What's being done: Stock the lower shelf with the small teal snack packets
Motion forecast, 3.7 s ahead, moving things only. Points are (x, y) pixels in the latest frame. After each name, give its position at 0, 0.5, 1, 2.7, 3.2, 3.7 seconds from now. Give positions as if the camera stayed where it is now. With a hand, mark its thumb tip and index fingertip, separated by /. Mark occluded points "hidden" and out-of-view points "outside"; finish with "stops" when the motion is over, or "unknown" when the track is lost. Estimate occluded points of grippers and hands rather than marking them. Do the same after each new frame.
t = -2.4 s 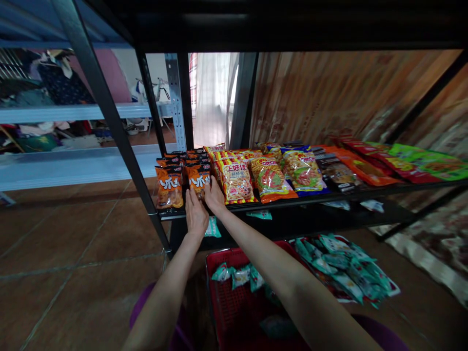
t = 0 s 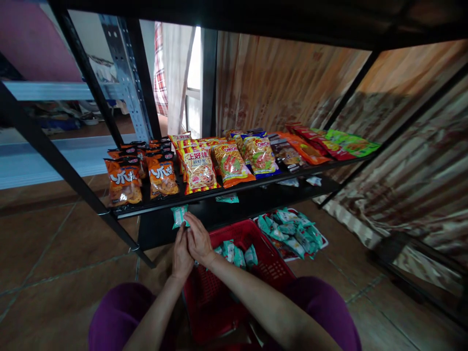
left hand: (191, 239)/(191, 225) (201, 245)/(207, 236) (202, 280)/(207, 278) (214, 316)/(220, 303) (205, 284)/(206, 273) (199, 256)/(200, 249)
right hand: (190, 231)/(182, 216) (212, 239)/(203, 226) (224, 286)/(217, 283) unknown

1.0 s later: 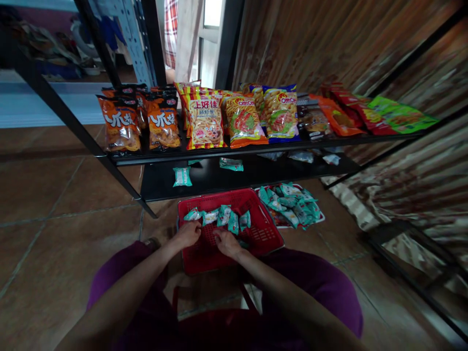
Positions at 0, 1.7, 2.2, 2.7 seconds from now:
left hand: (198, 230)/(203, 229) (206, 257)/(212, 249) (200, 233)/(202, 225) (197, 210)/(199, 205)

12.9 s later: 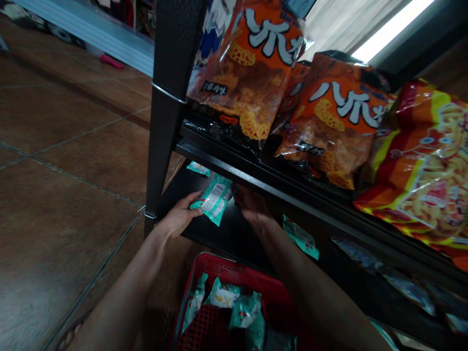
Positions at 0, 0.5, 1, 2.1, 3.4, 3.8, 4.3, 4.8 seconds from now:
small teal and white snack packet: (214, 198) (215, 201) (216, 200) (225, 205) (313, 317) (286, 311) (281, 321) (278, 325)
left hand: (205, 212)/(207, 194) (207, 222)/(211, 197) (211, 222)/(212, 196) (230, 206)/(227, 202) (270, 321)/(265, 317) (254, 280)/(256, 280) (235, 271)/(238, 272) (250, 286)/(252, 281)

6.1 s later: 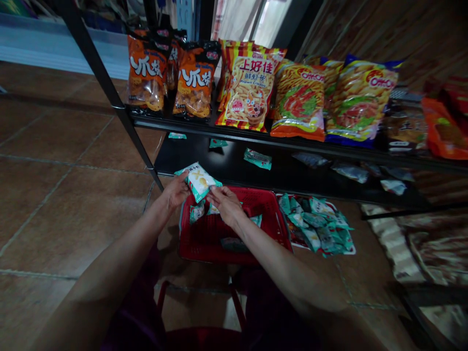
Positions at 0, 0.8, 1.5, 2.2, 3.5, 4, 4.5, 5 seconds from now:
small teal and white snack packet: (199, 181) (202, 185) (215, 178) (212, 179) (207, 180) (197, 179) (188, 175) (183, 166)
left hand: (191, 171)/(193, 171) (195, 174)/(201, 174) (205, 183)/(206, 187) (202, 191)/(200, 188) (202, 198)/(201, 198) (195, 192)/(192, 191) (186, 189)/(183, 181) (179, 175)/(176, 171)
right hand: (212, 186)/(217, 191) (208, 193)/(215, 196) (213, 188)/(219, 190) (231, 177)/(228, 177) (211, 184)/(215, 170) (201, 187)/(209, 173) (193, 183)/(201, 170) (186, 173)/(195, 161)

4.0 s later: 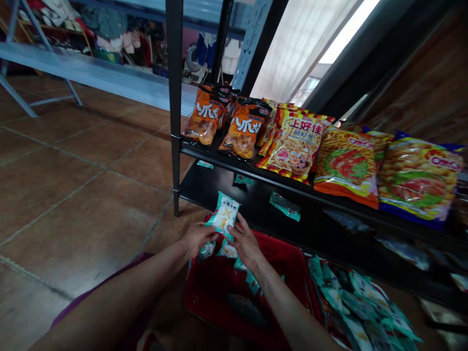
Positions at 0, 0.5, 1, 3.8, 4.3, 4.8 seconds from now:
small teal and white snack packet: (225, 215) (216, 209) (211, 197) (205, 166) (204, 168) (202, 168)
left hand: (219, 229)/(216, 227) (210, 223)/(209, 213) (204, 205)/(202, 200) (204, 173)/(201, 164) (202, 176)/(198, 166) (215, 178)/(219, 174)
right hand: (228, 225)/(236, 211) (220, 219)/(227, 205) (213, 205)/(221, 194) unknown

